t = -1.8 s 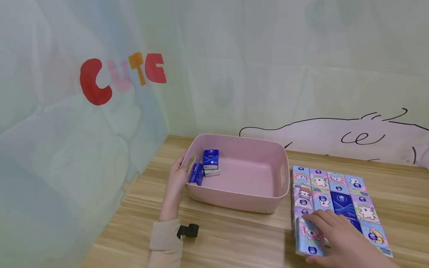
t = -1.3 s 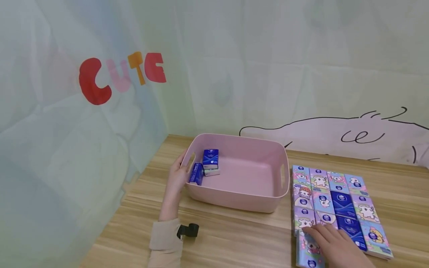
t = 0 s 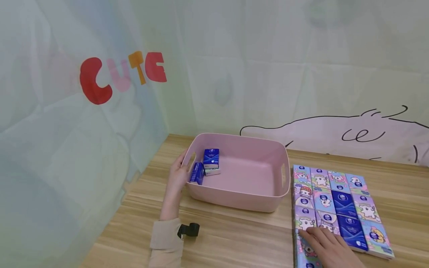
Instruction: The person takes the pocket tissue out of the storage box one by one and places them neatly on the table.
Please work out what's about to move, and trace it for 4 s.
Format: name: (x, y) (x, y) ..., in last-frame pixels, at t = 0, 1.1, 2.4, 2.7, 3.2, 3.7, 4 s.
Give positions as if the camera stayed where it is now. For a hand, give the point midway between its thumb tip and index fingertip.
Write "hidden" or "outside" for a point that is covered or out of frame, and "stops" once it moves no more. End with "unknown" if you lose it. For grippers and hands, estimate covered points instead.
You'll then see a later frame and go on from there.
right hand: (288, 250) (261, 171) (206, 154) (203, 156) (202, 160) (208, 156) unknown

